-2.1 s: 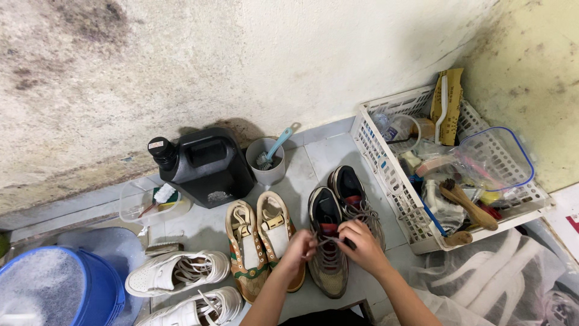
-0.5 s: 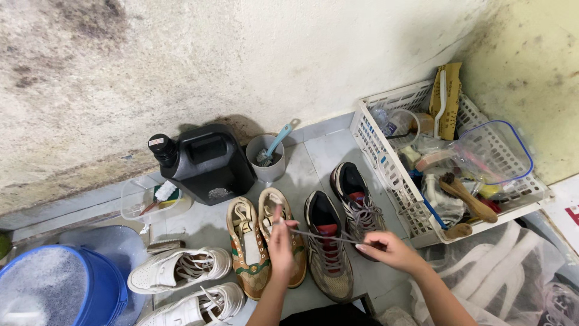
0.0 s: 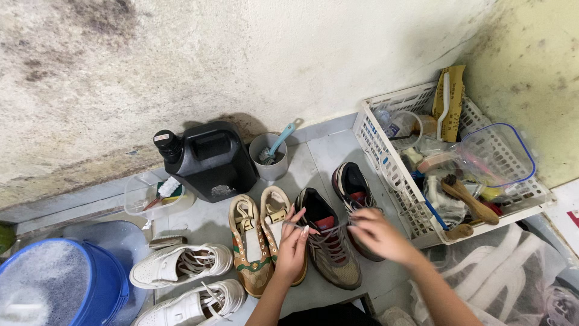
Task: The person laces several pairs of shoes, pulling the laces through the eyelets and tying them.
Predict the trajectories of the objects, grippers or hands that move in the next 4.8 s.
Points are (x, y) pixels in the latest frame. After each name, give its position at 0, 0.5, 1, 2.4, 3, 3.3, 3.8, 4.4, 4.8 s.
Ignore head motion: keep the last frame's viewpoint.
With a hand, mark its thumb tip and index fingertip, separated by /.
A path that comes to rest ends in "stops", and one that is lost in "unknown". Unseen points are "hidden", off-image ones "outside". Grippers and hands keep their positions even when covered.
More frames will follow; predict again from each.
grey sneaker with red tongue: (328, 239) (335, 250) (333, 250) (335, 258) (331, 261) (330, 260) (333, 259) (332, 256) (325, 261)
grey shoelace: (329, 235) (334, 249) (334, 234) (336, 259) (334, 262) (333, 265) (336, 262) (335, 260) (328, 274)
left hand: (305, 233)/(315, 235) (287, 246)/(287, 243) (322, 217)/(319, 215) (329, 258)/(318, 262) (320, 261)/(310, 258) (315, 264)/(305, 267) (321, 259)/(308, 260) (322, 254)/(311, 255) (270, 288)/(261, 297)
right hand: (350, 233)/(352, 232) (338, 236)/(342, 234) (353, 212)/(355, 208) (344, 259)/(354, 264) (349, 273)/(358, 267) (353, 272)/(363, 275) (350, 263)/(359, 262) (349, 261)/(356, 255) (391, 286)/(399, 284)

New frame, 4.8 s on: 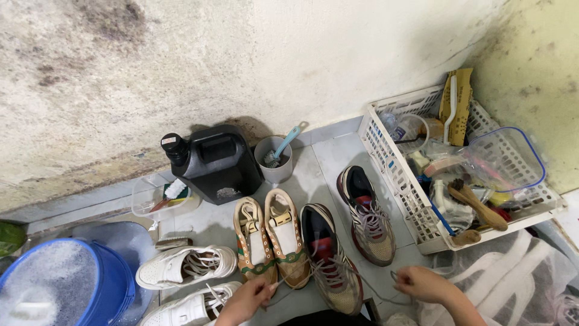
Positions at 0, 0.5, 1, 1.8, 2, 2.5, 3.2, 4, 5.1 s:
grey sneaker with red tongue: (329, 259) (331, 256) (335, 254) (335, 252) (336, 254) (336, 257) (335, 231) (335, 235) (332, 227)
grey shoelace: (332, 272) (332, 254) (338, 256) (338, 259) (339, 262) (340, 263) (336, 234) (336, 238) (335, 227)
left hand: (274, 285)/(265, 293) (315, 258)/(305, 264) (291, 211)/(294, 222) (334, 248)/(326, 248) (335, 250)/(330, 252) (336, 260)/(328, 258) (326, 218)/(319, 212) (323, 225)/(316, 223) (286, 207)/(295, 214)
right hand: (395, 284)/(404, 282) (333, 237)/(335, 232) (343, 198)/(341, 197) (347, 257)/(349, 250) (346, 262)/(348, 256) (347, 267)/(350, 257) (345, 224)/(348, 214) (343, 234)/(349, 223) (381, 214)/(378, 213)

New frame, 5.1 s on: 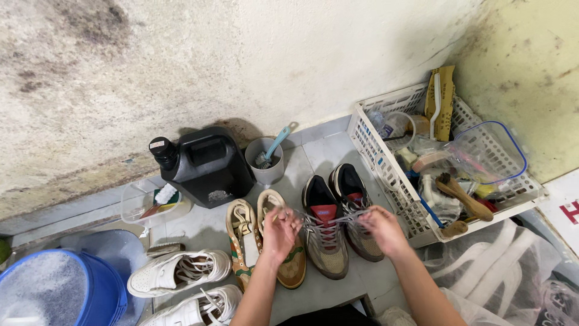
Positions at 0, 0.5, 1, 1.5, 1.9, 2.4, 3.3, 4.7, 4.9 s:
grey sneaker with red tongue: (324, 227) (325, 225) (325, 225) (325, 225) (323, 224) (330, 247) (332, 256) stops
grey shoelace: (327, 227) (327, 226) (332, 230) (328, 214) (328, 219) (332, 240) (335, 249) (334, 257) (333, 264)
left hand: (278, 210)/(287, 216) (295, 221)/(291, 203) (278, 190)/(283, 185) (312, 222)/(309, 219) (322, 234)/(319, 228) (321, 254)/(320, 249) (327, 274)/(321, 270) (325, 259)/(313, 260) (306, 277)/(298, 279)
right hand: (371, 212)/(369, 212) (371, 214)/(387, 195) (382, 185)/(389, 183) (345, 211)/(344, 207) (338, 233)/(338, 227) (340, 255)/(345, 250) (350, 280)/(344, 272) (341, 261)/(351, 265) (350, 277)/(360, 283)

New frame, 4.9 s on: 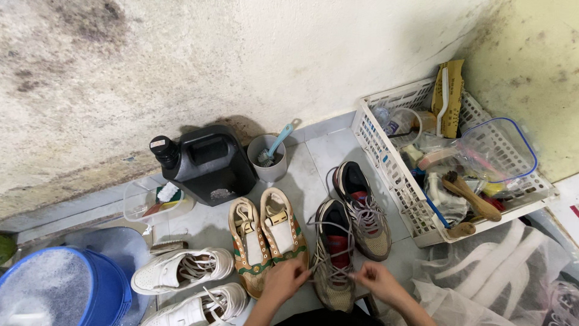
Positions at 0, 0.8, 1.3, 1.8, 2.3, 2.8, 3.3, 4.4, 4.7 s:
grey shoelace: (336, 264) (337, 273) (339, 279) (335, 276) (330, 268) (340, 261) (338, 264) (338, 267) (341, 259)
left hand: (308, 276)/(300, 278) (305, 284)/(295, 268) (332, 253)/(324, 241) (286, 256)/(285, 262) (251, 265)/(263, 268) (337, 243)/(331, 224) (330, 242)/(332, 225) (273, 237)/(273, 232) (290, 170)/(292, 176)
right hand: (352, 276)/(362, 282) (360, 276)/(367, 269) (376, 316)/(378, 304) (397, 270)/(401, 271) (355, 272)/(362, 272) (344, 248)/(352, 240) (386, 281)/(392, 278) (352, 271)/(361, 264) (356, 266)/(358, 264)

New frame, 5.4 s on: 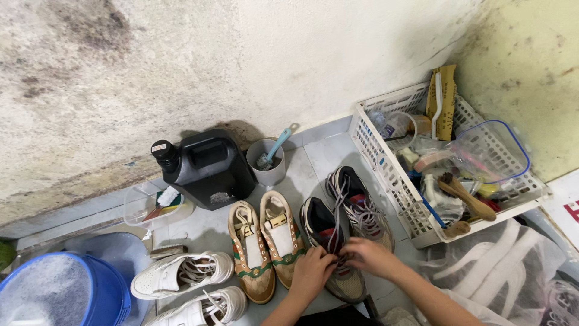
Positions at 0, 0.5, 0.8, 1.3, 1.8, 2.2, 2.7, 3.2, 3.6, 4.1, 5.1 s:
grey sneaker with red tongue: (330, 250) (330, 248) (330, 248) (334, 259) (334, 259) (334, 258) (327, 261) (323, 229) (320, 228) (317, 227) (326, 228)
grey shoelace: (337, 245) (338, 244) (337, 243) (341, 251) (341, 254) (339, 250) (333, 262) (330, 236) (324, 232) (321, 226) (328, 238)
left hand: (335, 269)/(335, 259) (336, 267)/(330, 255) (336, 265)/(333, 257) (328, 274)/(329, 266) (331, 281)/(329, 275) (329, 278)/(331, 272) (326, 289)/(321, 282) (311, 246)/(305, 242) (297, 235)/(287, 240) (289, 222)/(278, 236) (256, 269)/(256, 271)
right hand: (347, 263)/(343, 254) (346, 264)/(346, 253) (344, 262)/(344, 256) (339, 279)/(345, 268) (342, 284)/(350, 277) (340, 282)/(343, 271) (348, 287)/(352, 281) (349, 246)/(353, 241) (347, 234)/(357, 233) (355, 214)/(355, 222) (402, 244)/(411, 248)

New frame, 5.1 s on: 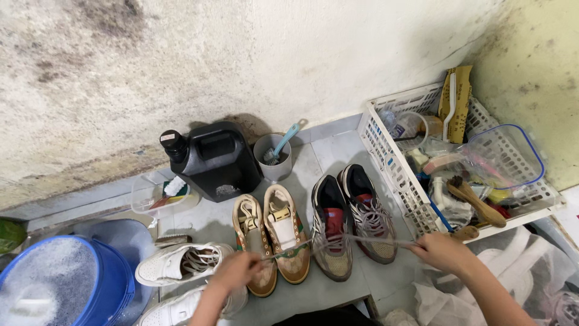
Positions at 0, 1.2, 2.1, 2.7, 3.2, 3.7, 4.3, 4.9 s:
grey sneaker with red tongue: (331, 228) (331, 235) (334, 233) (333, 233) (329, 224) (326, 215) (320, 196) (322, 195)
grey shoelace: (333, 238) (336, 244) (335, 234) (334, 233) (330, 222) (328, 215) (323, 207) (317, 197)
left hand: (260, 266)/(260, 267) (258, 208)/(256, 212) (329, 251)/(329, 242) (326, 275)/(332, 233) (344, 278)/(321, 225) (338, 263)/(316, 218) (333, 240)/(310, 211) (339, 238)/(312, 210)
right hand: (409, 248)/(417, 252) (412, 237)/(425, 249) (341, 258)/(342, 248) (334, 252)/(339, 249) (330, 241)/(332, 239) (324, 234)/(328, 230) (328, 220)/(330, 219) (317, 211)/(320, 207)

